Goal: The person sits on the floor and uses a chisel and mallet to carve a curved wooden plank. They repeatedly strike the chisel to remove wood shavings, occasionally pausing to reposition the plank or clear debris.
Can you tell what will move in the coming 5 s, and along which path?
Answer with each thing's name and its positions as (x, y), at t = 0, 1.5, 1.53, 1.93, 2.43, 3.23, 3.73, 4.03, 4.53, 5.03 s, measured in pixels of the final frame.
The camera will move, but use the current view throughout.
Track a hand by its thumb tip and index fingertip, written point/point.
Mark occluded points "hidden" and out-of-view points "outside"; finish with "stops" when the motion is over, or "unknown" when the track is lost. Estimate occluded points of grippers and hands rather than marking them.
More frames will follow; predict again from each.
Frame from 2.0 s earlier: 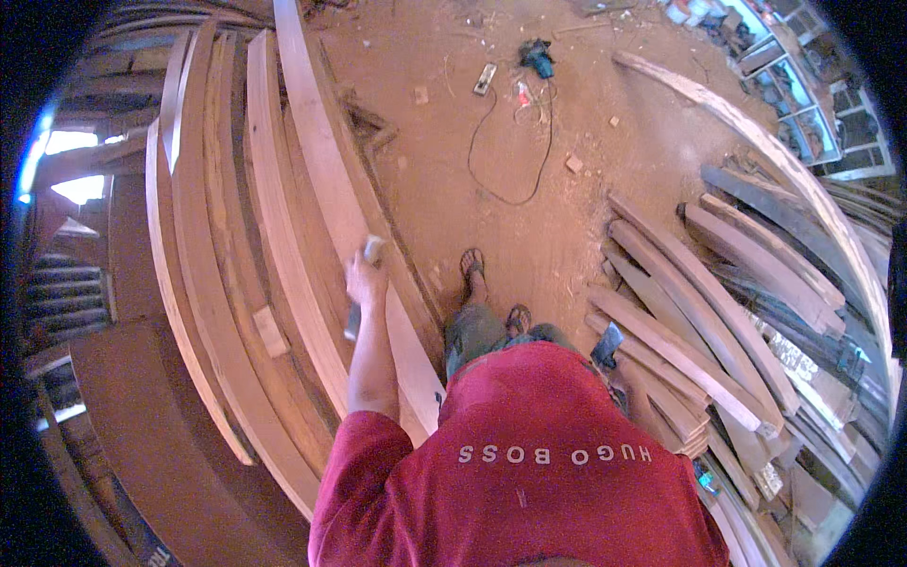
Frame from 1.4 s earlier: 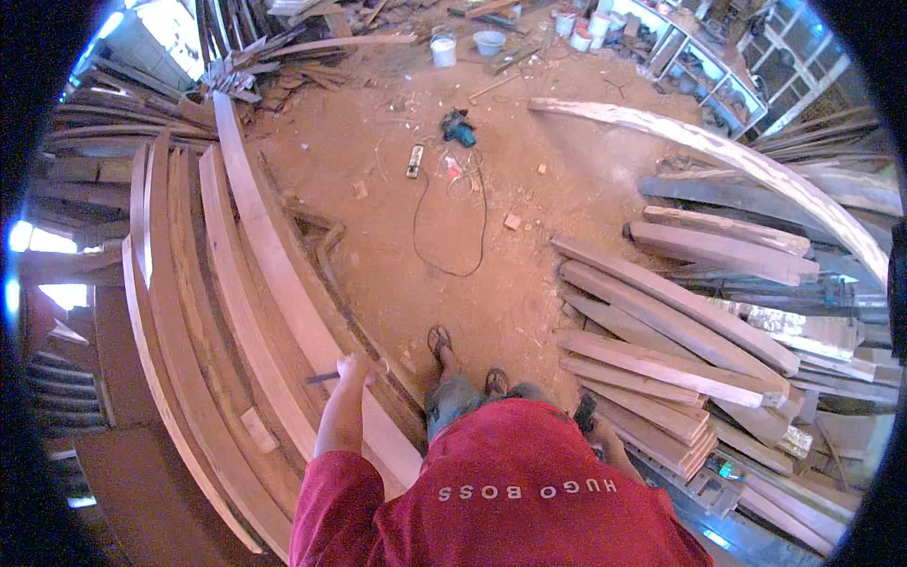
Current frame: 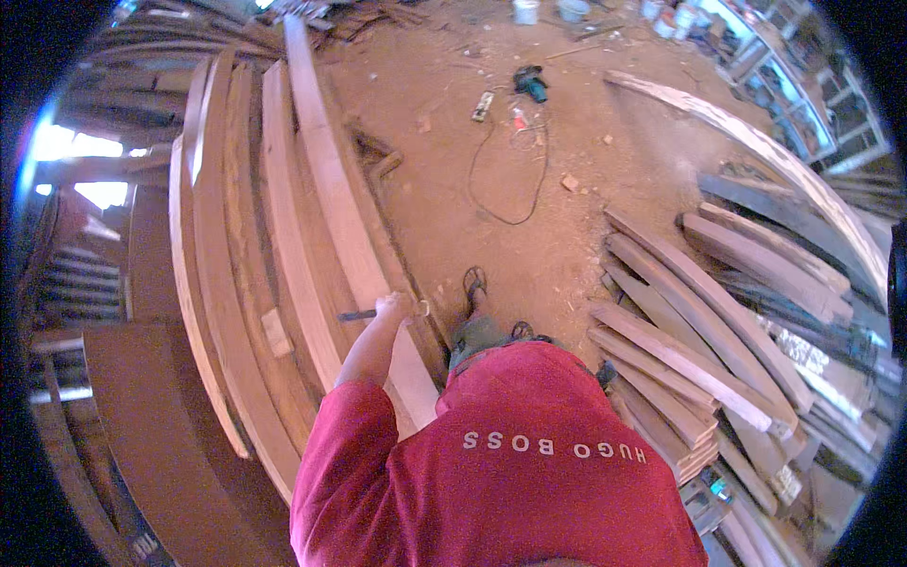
wooden-handled chisel: (385, 312) (328, 217) (332, 210) (337, 220) (362, 309) (380, 358) (465, 458) (469, 477) (455, 479) (464, 474)
dark square-headed mallet: (607, 376) (572, 314) (572, 314) (579, 319) (554, 264) (431, 204) (368, 177) (346, 319) (341, 380) (336, 367)
left hand: (404, 320)/(401, 311) (353, 212)/(322, 204) (354, 209)/(323, 198) (354, 215)/(322, 202) (385, 286)/(347, 271) (374, 323)/(365, 337) (460, 428)/(432, 443) (481, 451)/(438, 457) (467, 456)/(426, 464) (478, 455)/(435, 457)
right hand: (596, 394)/(597, 390) (566, 336)/(570, 331) (565, 334)/(570, 329) (565, 313)/(570, 309) (552, 281)/(557, 280) (447, 154)/(450, 146) (367, 196)/(366, 188) (351, 333)/(346, 319) (348, 385)/(334, 377) (402, 296)/(368, 332)

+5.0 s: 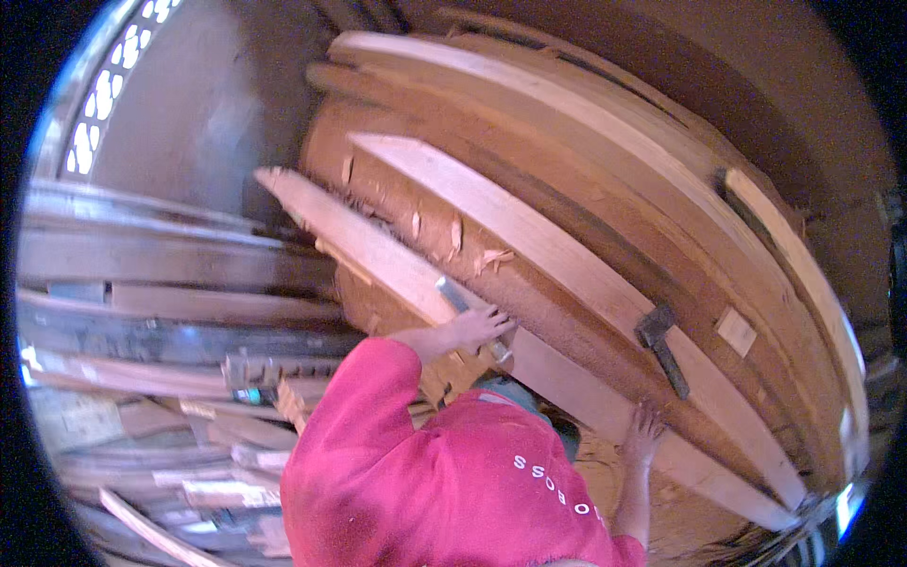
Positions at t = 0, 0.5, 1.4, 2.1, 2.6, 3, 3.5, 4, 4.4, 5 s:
wooden-handled chisel: (475, 320) (441, 303) (453, 284) (642, 467) (664, 506) (689, 513) (727, 505) (708, 495) (650, 526) (575, 439)
left hand: (476, 353)/(515, 321) (444, 335)/(478, 306) (469, 313)/(491, 290) (634, 477)/(640, 464) (655, 516)/(667, 504) (677, 524)/(688, 513) (721, 513)/(728, 502) (705, 504)/(705, 494) (655, 531)/(650, 520) (588, 452)/(616, 414)
right hand: (624, 441)/(644, 403) (597, 437)/(615, 402) (575, 401)/(597, 381) unknown

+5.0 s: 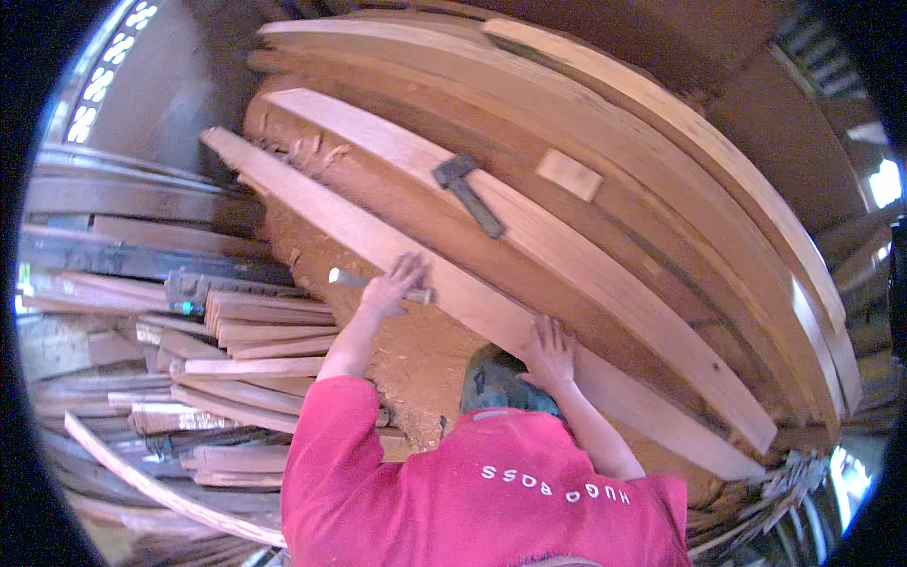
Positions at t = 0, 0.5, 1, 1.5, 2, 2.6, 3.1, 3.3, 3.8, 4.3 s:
wooden-handled chisel: (381, 286) (397, 265) (501, 355) (457, 349) (452, 322) (508, 335) (476, 318) (448, 300) (462, 322) (472, 339)
long curved wooden plank with tapered ends: (479, 306) (489, 305) (525, 359) (524, 351) (517, 346) (532, 363) (533, 341) (527, 336) (529, 359) (535, 369)
left hand: (406, 312)/(423, 263) (413, 287)/(433, 249) (515, 382)/(541, 349) (477, 370)/(507, 331) (463, 349)/(494, 312) (511, 379)/(530, 355) (499, 353)/(520, 313) (471, 327)/(491, 290) (474, 351)/(487, 332) (483, 373)/(497, 349)
right hand: (522, 377)/(534, 329) (531, 363)/(547, 318) (613, 433)/(636, 406) (584, 421)/(606, 385) (583, 417)/(606, 385) (629, 452)/(638, 411) (629, 409)/(638, 388) (617, 402)/(626, 381) (618, 438)/(630, 408) (627, 447)/(632, 415)

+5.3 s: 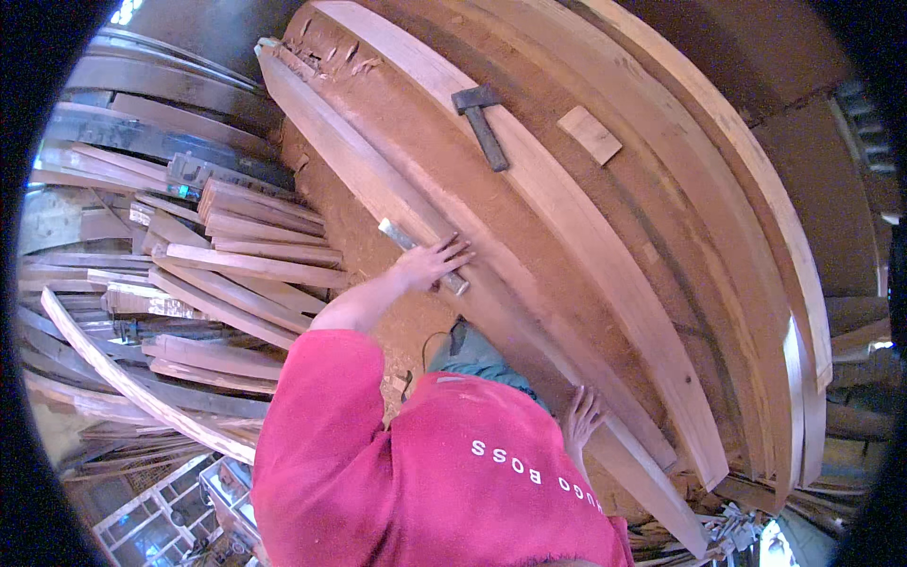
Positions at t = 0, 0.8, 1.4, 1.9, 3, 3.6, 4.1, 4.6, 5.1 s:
wooden-handled chisel: (424, 257) (423, 271) (439, 251) (441, 252) (471, 280) (423, 244) (279, 132) (261, 132) (239, 151)
long curved wooden plank with tapered ends: (493, 315) (491, 332) (502, 315) (515, 332) (517, 322) (500, 290) (381, 179) (337, 168) (341, 212)
left hand: (437, 292)/(472, 254) (427, 299)/(467, 273) (440, 284)/(486, 255) (437, 278)/(482, 254) (475, 310)/(513, 282) (447, 269)/(462, 235) (284, 106)/(283, 120) (270, 120)/(270, 125) (247, 134)/(253, 144)
right hand: (569, 409)/(584, 386) (567, 428)/(585, 390) (575, 415)/(598, 379) (571, 416)/(590, 381) (608, 436)/(629, 398) (583, 388)/(618, 354) (341, 164)/(359, 127) (324, 176)/(327, 142) (301, 181)/(301, 160)

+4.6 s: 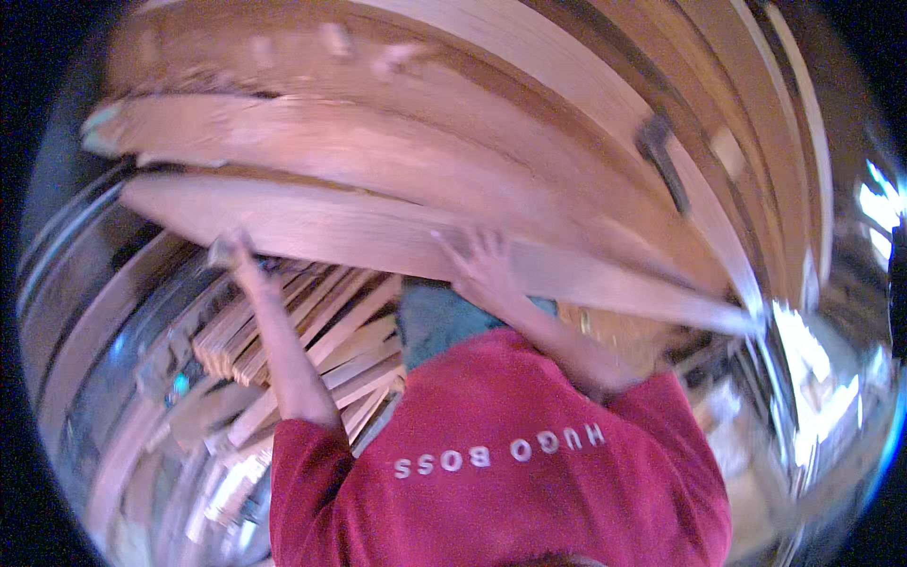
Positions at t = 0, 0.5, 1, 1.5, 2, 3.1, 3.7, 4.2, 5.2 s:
wooden-handled chisel: (235, 259) (236, 313) (250, 257) (253, 220) (248, 212) (207, 176) (211, 190) (203, 205) (318, 284)
long curved wooden plank with tapered ends: (475, 255) (475, 289) (461, 252) (464, 219) (473, 208) (540, 236) (524, 236) (512, 244) (145, 137)
left hand: (238, 234)/(228, 232) (227, 288)/(232, 278) (249, 228)/(247, 233) (250, 177)/(247, 187) (248, 171)/(242, 187) (223, 147)/(217, 164) (227, 153)/(228, 180) (211, 169)/(213, 195) (325, 272)/(312, 278)
right hand: (459, 274)/(437, 231) (438, 304)/(417, 282) (469, 279)/(445, 238) (475, 258)/(453, 201) (473, 251)/(453, 200) (634, 278)/(620, 282) (636, 260)/(628, 275) (630, 255)/(625, 277) (652, 183)/(670, 155)

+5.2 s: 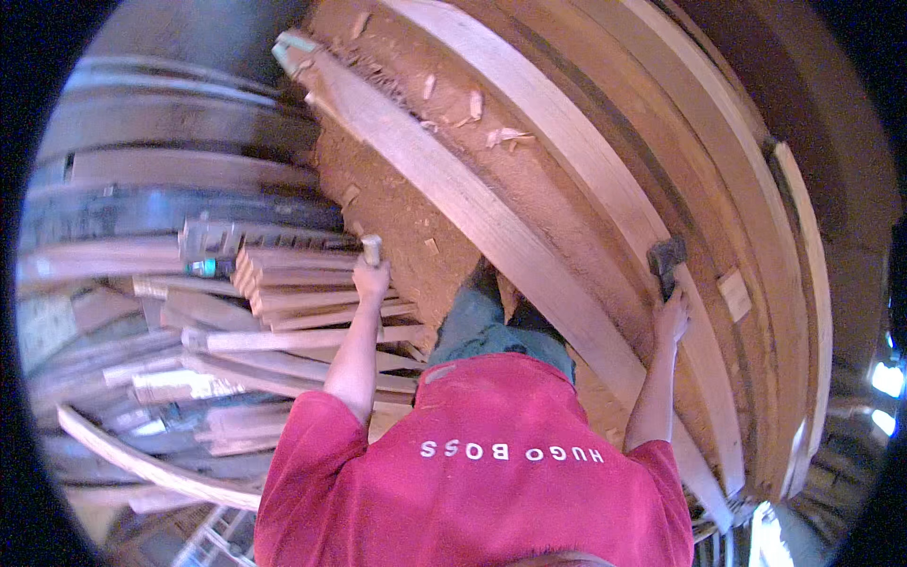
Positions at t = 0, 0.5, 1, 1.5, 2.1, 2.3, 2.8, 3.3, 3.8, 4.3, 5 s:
wooden-handled chisel: (373, 264) (378, 374) (297, 309) (328, 327) (243, 118) (263, 82) (270, 82) (274, 81) (272, 68) (279, 80) (285, 80)
dark square-headed mallet: (667, 274) (544, 200) (387, 90) (382, 84) stops
left hand: (384, 258)/(371, 258) (385, 364)/(379, 368) (300, 298)/(300, 302) (318, 312)/(319, 320) (240, 108)/(226, 116) (260, 74)/(256, 79) (268, 75)/(270, 79) (269, 74)/(271, 79) (275, 62)/(265, 64) (275, 72)/(273, 77) (287, 70)/(282, 75)
right hand: (657, 302)/(679, 283) (548, 222)/(562, 202) (404, 106)/(416, 84) (400, 92)/(398, 76) (413, 104)/(408, 86) stops

